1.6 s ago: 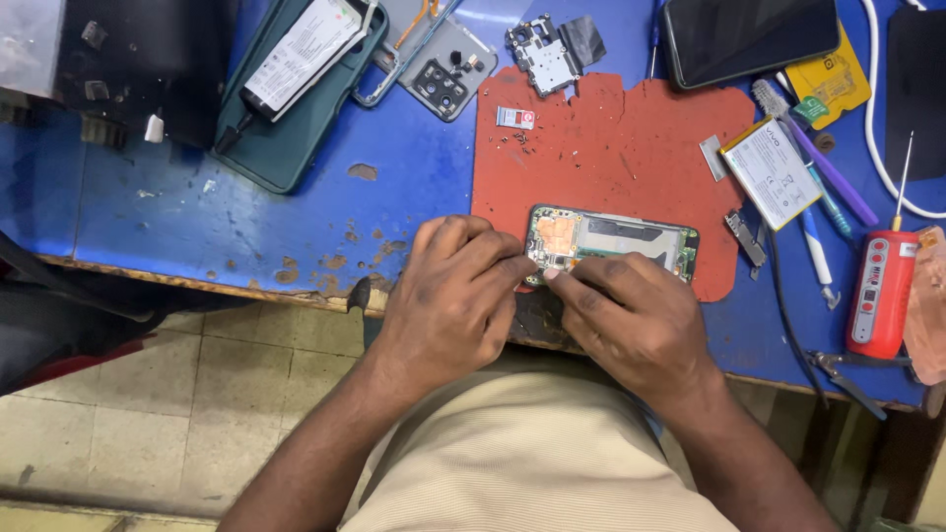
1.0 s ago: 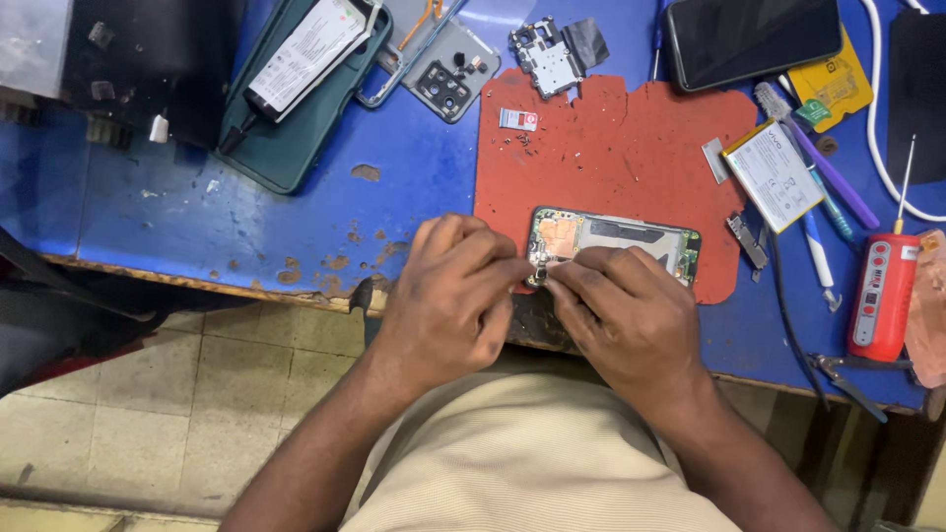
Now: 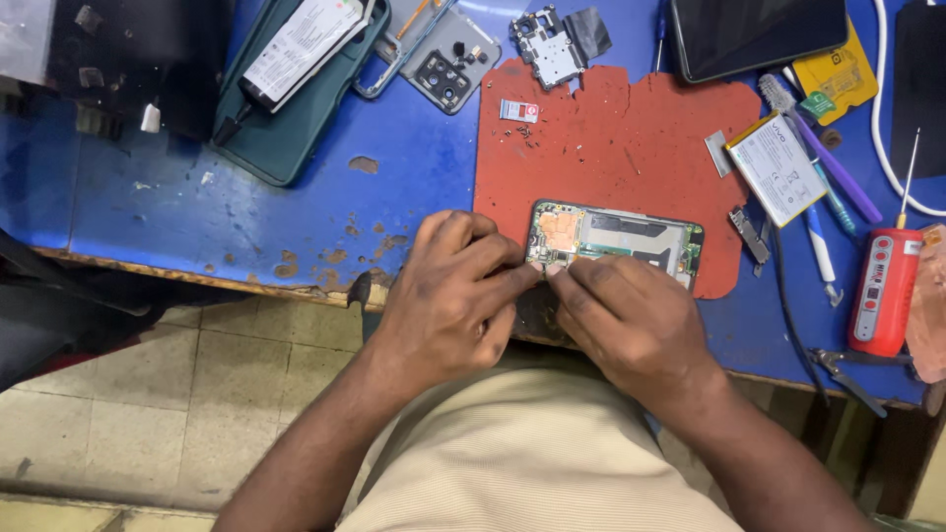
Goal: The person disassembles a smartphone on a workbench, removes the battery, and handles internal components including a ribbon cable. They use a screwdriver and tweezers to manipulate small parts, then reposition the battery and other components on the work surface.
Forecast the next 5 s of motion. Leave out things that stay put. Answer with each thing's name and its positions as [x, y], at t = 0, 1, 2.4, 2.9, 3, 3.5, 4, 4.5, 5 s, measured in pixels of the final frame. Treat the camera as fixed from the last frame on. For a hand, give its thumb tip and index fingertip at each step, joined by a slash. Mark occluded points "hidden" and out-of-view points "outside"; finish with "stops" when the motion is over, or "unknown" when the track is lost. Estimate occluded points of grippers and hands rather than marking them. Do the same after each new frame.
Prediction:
left hand: [503, 300]/[530, 269] [501, 294]/[525, 268] [510, 293]/[535, 263] [504, 282]/[527, 255] [502, 281]/[525, 257] [505, 285]/[525, 260] stops
right hand: [568, 303]/[558, 273] [572, 278]/[573, 259] [554, 285]/[558, 262] [595, 237]/[598, 229] [607, 234]/[610, 226] [599, 253]/[608, 241] [595, 254]/[607, 243] [566, 259]/[568, 242] [576, 269]/[555, 245]

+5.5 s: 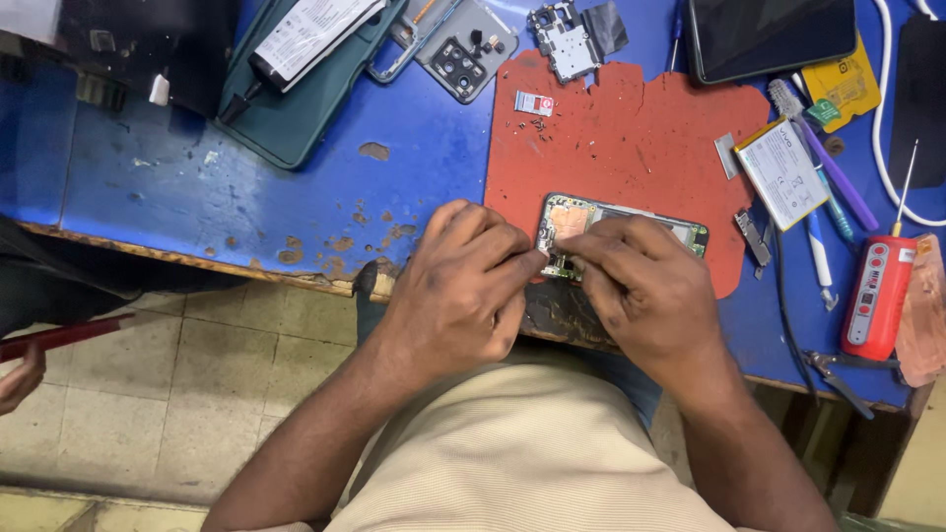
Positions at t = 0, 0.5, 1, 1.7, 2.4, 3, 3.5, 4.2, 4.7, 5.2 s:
small black camera module: [476, 37] [476, 37] [476, 37] [476, 37] [476, 37] [476, 37] [526, 103] [585, 181] [540, 236] [538, 237]
right hand: [586, 263]/[567, 238] [580, 261]/[568, 237] [576, 279]/[561, 251] [602, 263]/[586, 238] [556, 246]/[589, 237] [546, 95]/[546, 78] [493, 15]/[493, 12] [610, 176]/[602, 169] [563, 248]/[554, 227] [575, 259]/[552, 226]

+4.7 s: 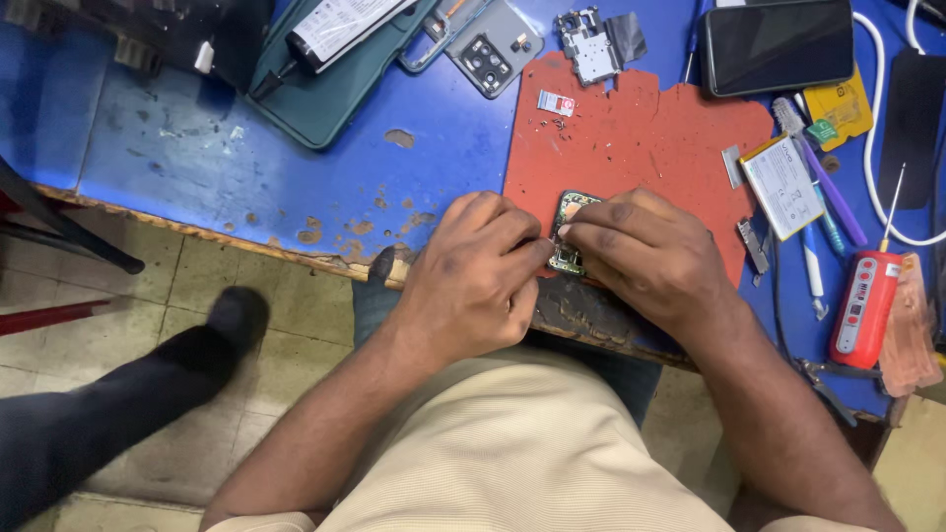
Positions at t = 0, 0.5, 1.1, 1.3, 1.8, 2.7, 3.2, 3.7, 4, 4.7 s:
left hand: [530, 270]/[545, 252] [529, 272]/[542, 260] [529, 269]/[550, 229] [529, 269]/[550, 230] [528, 266]/[551, 230] [540, 275]/[564, 233] [530, 269]/[557, 235] [530, 271]/[554, 233] [530, 272]/[556, 234] [542, 278]/[563, 234]
right hand: [578, 249]/[572, 228] [589, 260]/[570, 228] [592, 266]/[570, 238] [589, 265]/[564, 238] [604, 259]/[580, 236] [621, 262]/[603, 242] [589, 258]/[581, 237] [586, 263]/[577, 234] [589, 263]/[577, 238] [652, 201]/[644, 190]

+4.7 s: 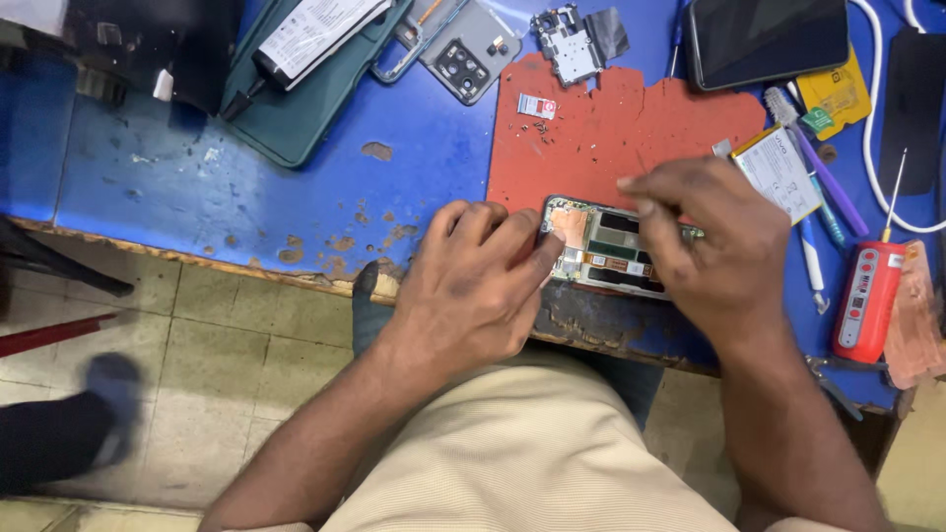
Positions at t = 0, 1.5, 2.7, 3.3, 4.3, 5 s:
left hand: [535, 282]/[556, 236] [531, 281]/[552, 242] [526, 286]/[548, 250] [533, 302]/[550, 270] [533, 298]/[552, 265] [520, 304]/[539, 280]
right hand: [648, 199]/[638, 189] [590, 74]/[600, 73] [579, 269]/[585, 255] [580, 272]/[581, 254] [581, 278]/[579, 257] [584, 281]/[578, 259]

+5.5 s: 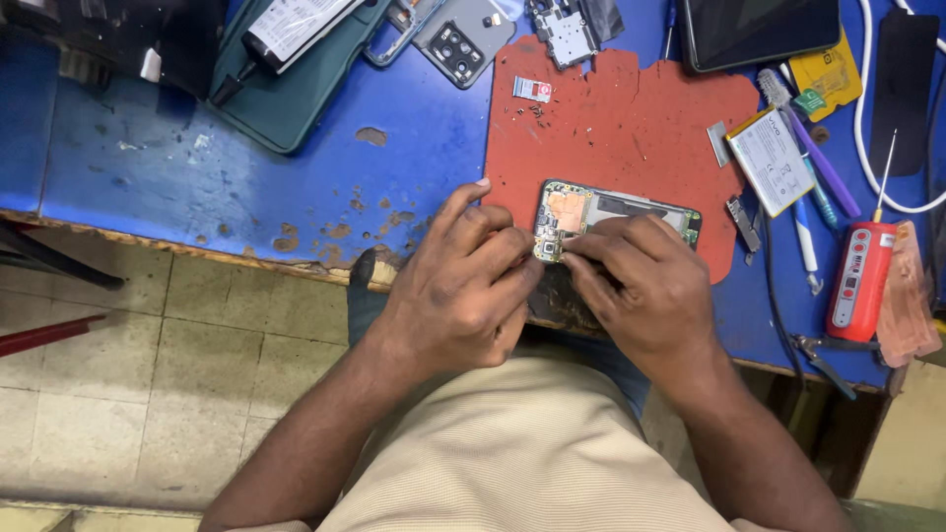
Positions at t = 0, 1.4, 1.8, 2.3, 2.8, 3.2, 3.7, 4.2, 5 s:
left hand: [513, 289]/[534, 264] [528, 293]/[549, 258] [522, 292]/[538, 265] [520, 295]/[535, 263] [519, 297]/[533, 266] [518, 296]/[532, 265] [520, 299]/[536, 268] [514, 302]/[531, 269] [521, 253]/[545, 220]
right hand: [571, 259]/[575, 241] [582, 255]/[585, 235] [625, 232]/[631, 213] [594, 252]/[599, 236] [556, 261]/[565, 245] [553, 261]/[565, 243] [535, 62]/[529, 42] [504, 37]/[482, 6] [568, 240]/[584, 215]

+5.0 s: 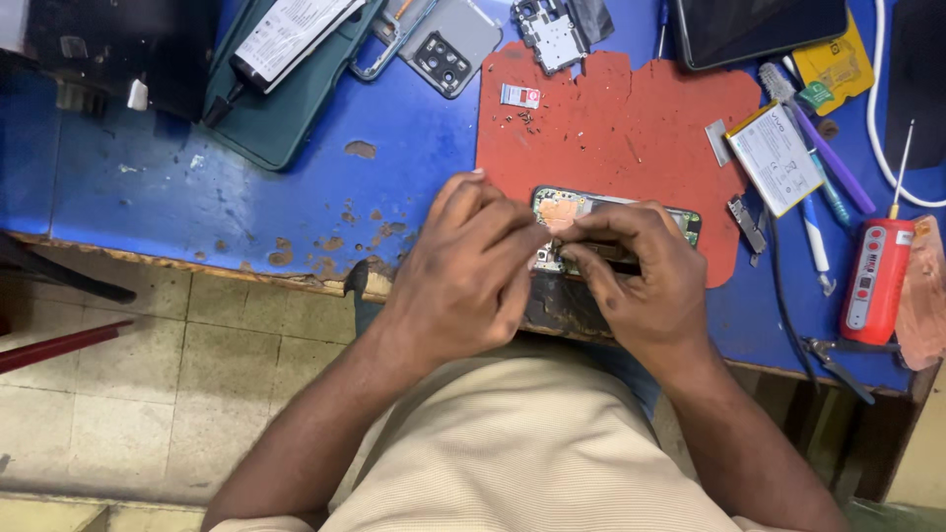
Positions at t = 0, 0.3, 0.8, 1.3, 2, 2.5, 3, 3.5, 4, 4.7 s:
left hand: [524, 264]/[548, 232] [527, 263]/[545, 230] [523, 273]/[552, 236] [521, 283]/[552, 244] [526, 279]/[553, 243] [522, 273]/[552, 243] [531, 284]/[552, 239] [516, 262]/[543, 234] [509, 287]/[537, 252] [517, 297]/[546, 258]
right hand: [575, 248]/[591, 223] [578, 247]/[590, 223] [578, 245]/[581, 231] [573, 248]/[580, 232] [573, 247]/[578, 230] [587, 251]/[590, 237] [585, 251]/[590, 237] [609, 249]/[616, 238] [567, 263]/[573, 247] [563, 263]/[569, 248]

